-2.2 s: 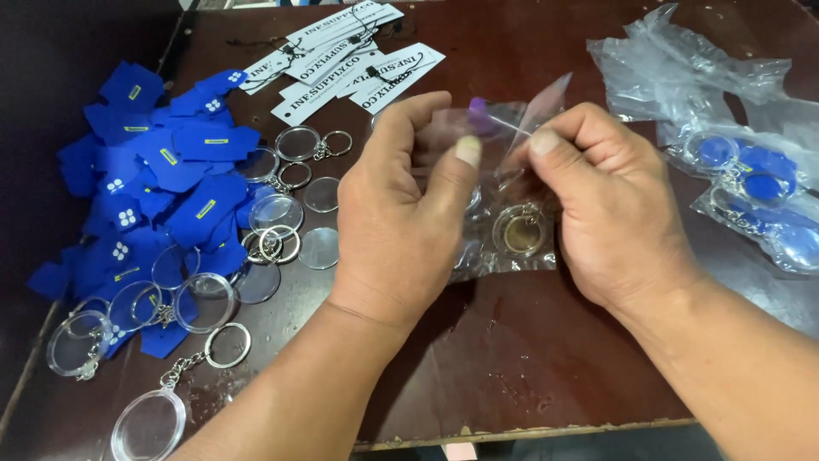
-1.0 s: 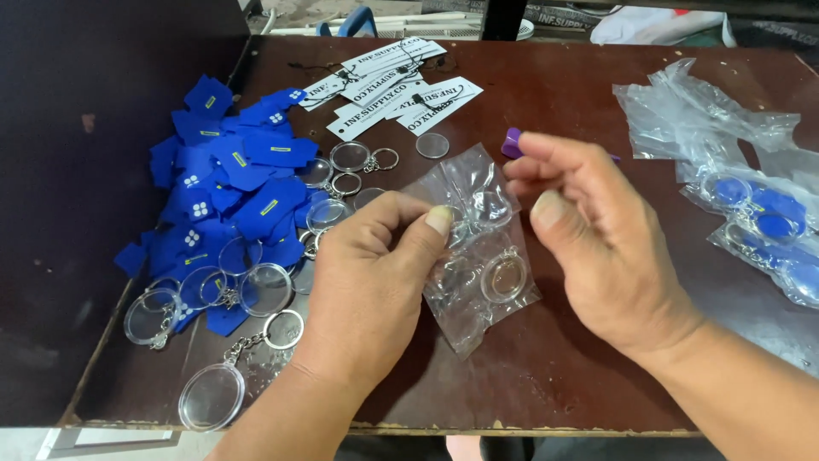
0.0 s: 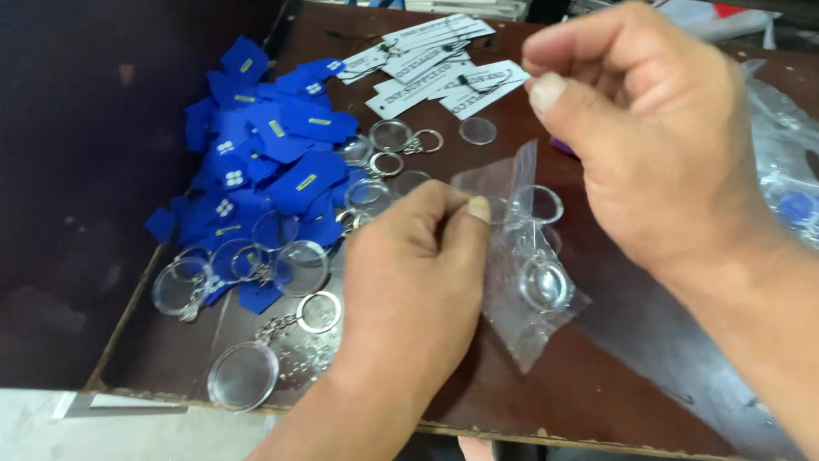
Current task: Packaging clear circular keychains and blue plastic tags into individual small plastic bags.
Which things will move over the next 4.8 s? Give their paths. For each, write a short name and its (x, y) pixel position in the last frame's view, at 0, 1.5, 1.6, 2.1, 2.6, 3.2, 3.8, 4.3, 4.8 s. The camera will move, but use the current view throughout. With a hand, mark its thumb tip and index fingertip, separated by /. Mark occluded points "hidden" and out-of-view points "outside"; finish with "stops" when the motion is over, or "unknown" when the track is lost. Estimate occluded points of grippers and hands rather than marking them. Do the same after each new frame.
clear plastic bag containing keychains: (525, 256) (533, 283) (535, 283) (535, 284) (534, 278) (533, 281) (538, 278) stops
blue tag with yellow label: (319, 122) (319, 122) (319, 122) (311, 140) (328, 127) (589, 115) (645, 163) (652, 167) (551, 78)
left hand: (475, 206)/(482, 240) (477, 243)/(475, 244) (477, 241)/(471, 248) (474, 244)/(474, 244) (478, 235)/(466, 253) (480, 235)/(480, 251) (480, 235)/(483, 249) (491, 237)/(492, 245) (487, 240)/(483, 248)
right hand: (540, 86)/(534, 58) (335, 154)/(316, 106) (335, 155)/(329, 128) (337, 151)/(336, 140) (346, 129)/(349, 135) (592, 130)/(582, 124) (649, 175)/(643, 157) (651, 182)/(657, 176) (550, 91)/(567, 94)

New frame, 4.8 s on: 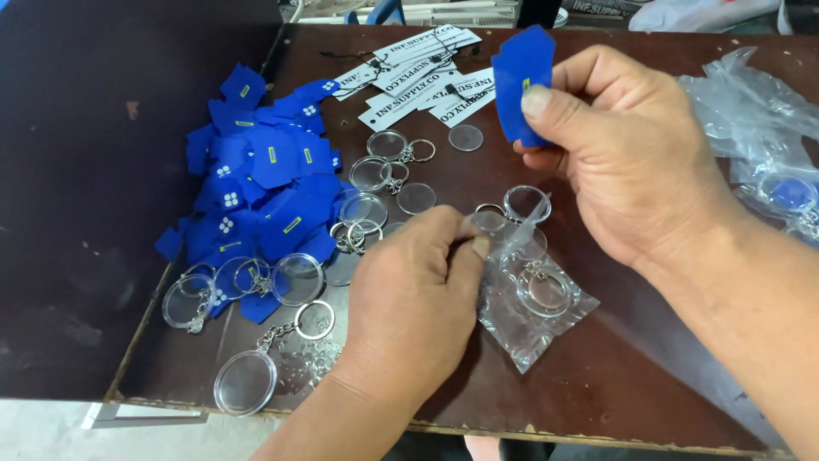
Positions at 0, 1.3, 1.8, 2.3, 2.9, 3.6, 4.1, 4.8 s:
clear plastic bag containing keychains: (527, 282) (540, 283) (555, 248) (556, 260) (558, 268) stops
blue tag with yellow label: (523, 86) (590, 113) (625, 185) (616, 197) (629, 187) (629, 180) (621, 179) (618, 181)
left hand: (474, 244)/(472, 252) (491, 246)/(479, 260) (521, 194)/(529, 215) (517, 204)/(523, 208) (529, 221)/(525, 226) (527, 226)/(523, 230) (529, 227)/(526, 228) (527, 230)/(522, 235)
right hand: (523, 98)/(539, 100) (615, 117)/(609, 120) (646, 191)/(634, 193) (641, 198)/(631, 201) (647, 187)/(652, 189) (637, 198)/(639, 193) (628, 198)/(635, 193) (629, 199)/(634, 195)

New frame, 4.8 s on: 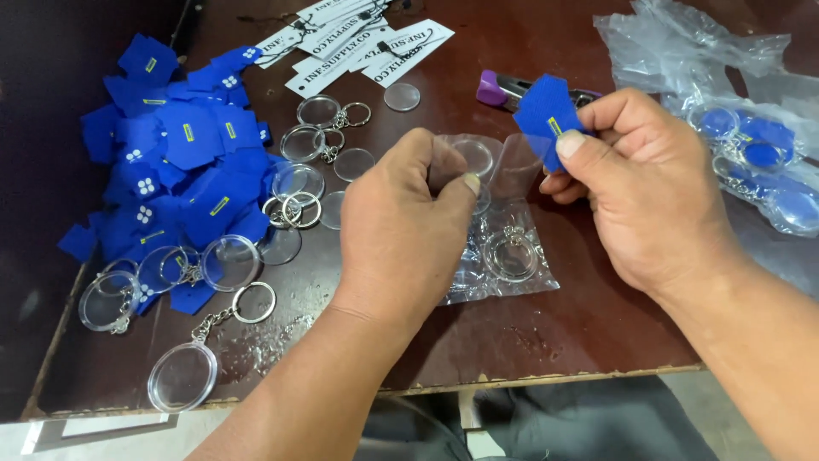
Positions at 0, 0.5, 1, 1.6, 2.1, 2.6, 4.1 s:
blue tag with yellow label: (548, 122) (545, 123) (543, 124) (544, 125) (539, 128) (545, 124) (576, 70)
right hand: (561, 140)/(565, 135) (558, 140)/(563, 137) (557, 141)/(562, 138) (557, 143)/(562, 142) (552, 149)/(557, 145) (556, 145)/(561, 142) (589, 91)/(595, 89)

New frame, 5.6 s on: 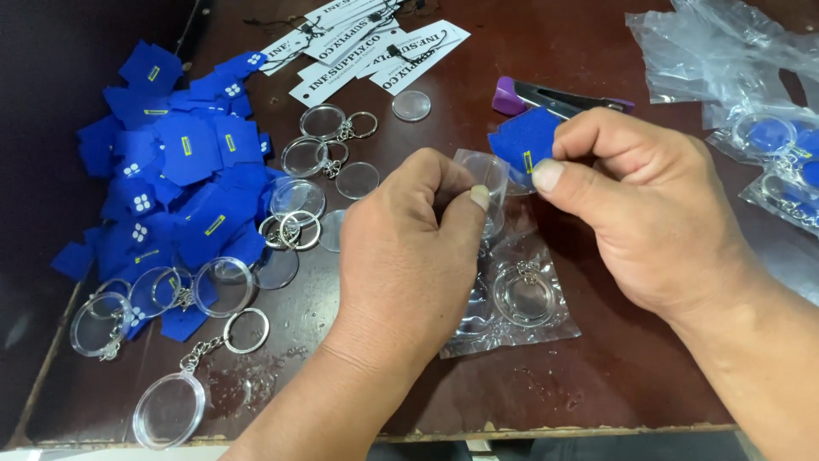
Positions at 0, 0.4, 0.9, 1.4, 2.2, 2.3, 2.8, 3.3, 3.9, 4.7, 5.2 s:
blue tag with yellow label: (526, 145) (529, 138) (536, 129) (534, 134) (534, 141) (535, 138) (551, 127) (528, 145) (520, 155) (484, 173) (491, 168)
left hand: (470, 195)/(471, 215) (475, 198)/(469, 215) (473, 197)/(468, 216) (473, 197)/(468, 216) (468, 194)/(468, 210) (470, 194)/(470, 212) (469, 195)/(470, 212) (471, 195)/(468, 213) (474, 197)/(469, 212) (468, 183)/(474, 205) (470, 193)/(484, 193)
right hand: (537, 173)/(545, 180) (537, 168)/(539, 169) (544, 157)/(546, 161) (542, 158)/(545, 170) (550, 161)/(547, 166) (552, 156)/(545, 165) (568, 146)/(559, 149) (548, 162)/(544, 178) (538, 170)/(539, 189) (516, 173)/(510, 188) (532, 170)/(522, 173)

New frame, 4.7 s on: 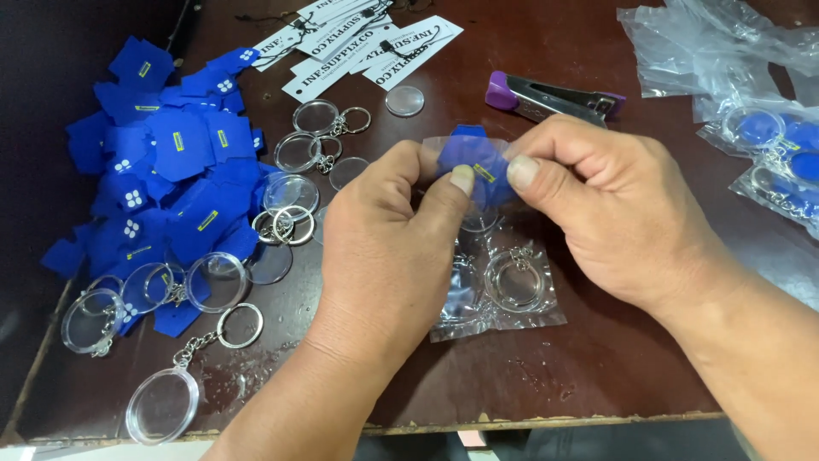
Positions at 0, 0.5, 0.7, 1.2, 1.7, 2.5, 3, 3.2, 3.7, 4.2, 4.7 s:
clear plastic bag containing keychains: (495, 241) (499, 244) (502, 244) (503, 244) (504, 247) (508, 251) stops
blue tag with yellow label: (476, 165) (483, 161) (495, 158) (504, 156) (519, 144) (505, 141) (566, 92) (519, 129) (563, 97) (535, 118) (577, 90)
left hand: (460, 175)/(466, 197) (462, 185)/(476, 185) (465, 186)/(463, 207) (464, 184)/(461, 208) (464, 186)/(464, 211) (471, 190)/(468, 209) stops
right hand: (509, 165)/(502, 180) (524, 162)/(515, 165) (527, 168)/(537, 169) (562, 133)/(556, 106) (533, 157)/(543, 144) (527, 167)/(524, 152) (574, 127)/(581, 100) (530, 159)/(535, 137) (564, 124)/(576, 118) (539, 147)/(539, 138) (572, 120)/(582, 116)

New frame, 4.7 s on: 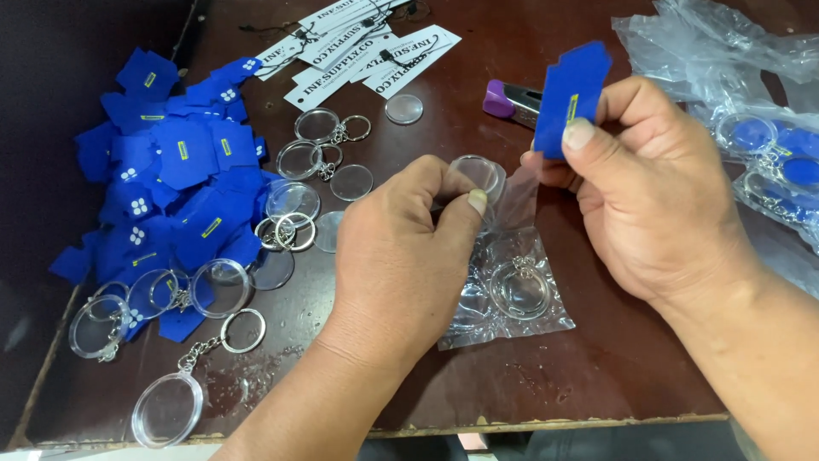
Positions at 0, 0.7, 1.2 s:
blue tag with yellow label: (571, 100) (524, 142) (516, 167)
right hand: (567, 129)/(576, 125) (528, 172)/(534, 166) (538, 196)/(548, 205)

